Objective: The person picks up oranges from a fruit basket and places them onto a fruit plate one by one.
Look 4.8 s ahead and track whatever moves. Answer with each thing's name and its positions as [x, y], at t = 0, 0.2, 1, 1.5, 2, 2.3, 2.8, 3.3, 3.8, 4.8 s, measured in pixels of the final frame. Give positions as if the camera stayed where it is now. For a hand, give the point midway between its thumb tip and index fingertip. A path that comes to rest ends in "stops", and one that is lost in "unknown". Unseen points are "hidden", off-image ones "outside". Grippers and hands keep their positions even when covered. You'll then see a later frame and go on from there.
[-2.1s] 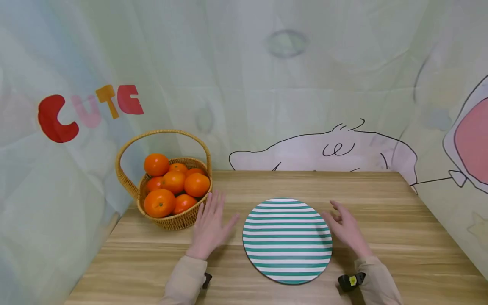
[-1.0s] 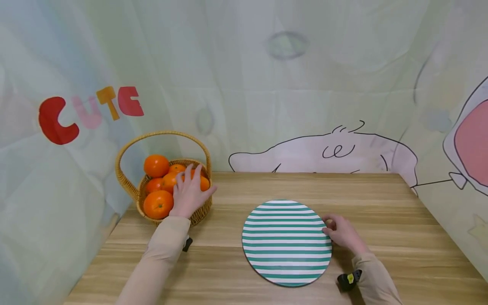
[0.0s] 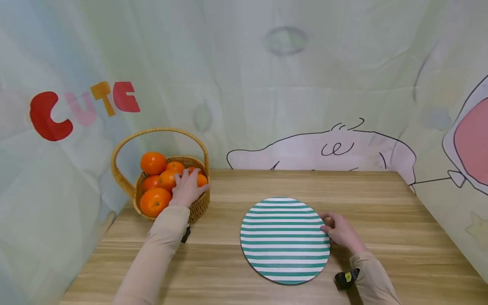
small orange: [195, 183] [196, 182] [209, 179] [229, 191] [241, 200] [248, 207] [256, 211] [263, 210] [267, 209] [269, 208]
left hand: [197, 176] [197, 177] [208, 178] [224, 186] [236, 195] [244, 202] [251, 207] [258, 206] [262, 205] [264, 204]

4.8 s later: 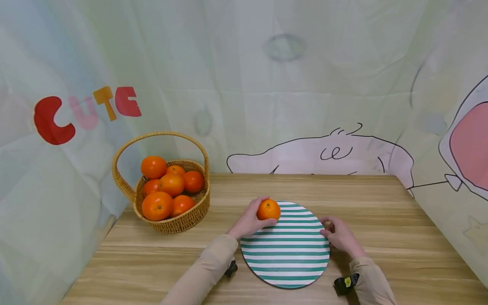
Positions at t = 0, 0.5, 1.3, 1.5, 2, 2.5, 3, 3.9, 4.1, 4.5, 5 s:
large orange: [157, 207] [157, 207] [157, 207] [157, 207] [157, 207] [157, 207] [158, 205] [161, 205] [161, 205] [166, 205] [177, 208]
left hand: [264, 207] [262, 206] [235, 209] [221, 209] [187, 203] [167, 203] [167, 205] [163, 205] [162, 204] [165, 203] [176, 205]

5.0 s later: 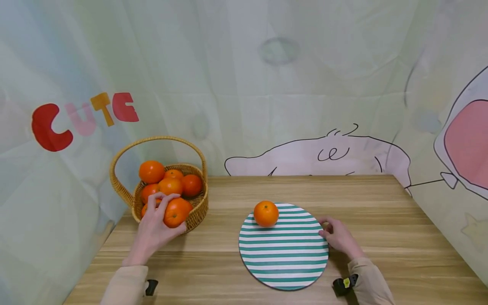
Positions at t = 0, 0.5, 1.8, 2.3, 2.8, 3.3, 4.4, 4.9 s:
large orange: [175, 212] [189, 214] [222, 225] [228, 229] [237, 232] [245, 233] [252, 233] [254, 234]
left hand: [174, 209] [188, 211] [219, 220] [226, 222] [233, 225] [239, 224] [244, 225] [245, 224]

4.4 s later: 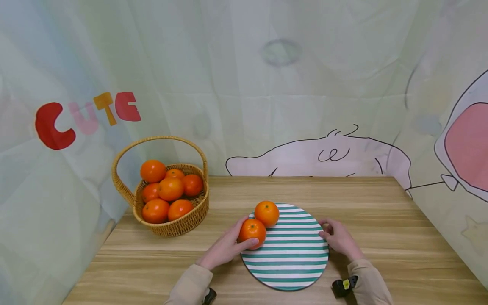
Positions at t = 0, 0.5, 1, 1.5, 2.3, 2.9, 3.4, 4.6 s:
left hand: [244, 224] [245, 224] [245, 225] [245, 224] [223, 205] [208, 199] [193, 192] [166, 184]

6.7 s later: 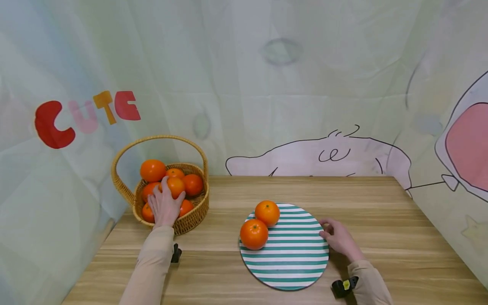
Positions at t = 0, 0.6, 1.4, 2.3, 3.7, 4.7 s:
medium orange: [172, 188] [172, 186] [184, 187] [214, 189] [258, 203] [278, 219]
left hand: [169, 183] [170, 181] [180, 183] [208, 186] [252, 201] [271, 217]

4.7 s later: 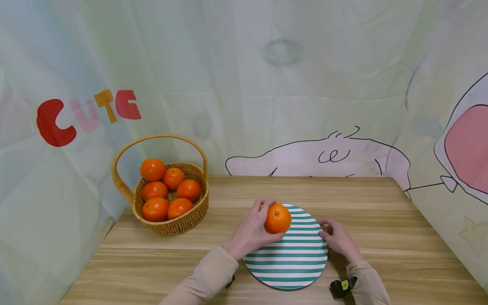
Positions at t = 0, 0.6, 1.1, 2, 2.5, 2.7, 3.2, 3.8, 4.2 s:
medium orange: [278, 219] [282, 230] [283, 236] stops
left hand: [271, 216] [276, 227] [276, 234] [276, 234] [276, 231] [275, 231] [275, 231] [275, 231] [250, 209]

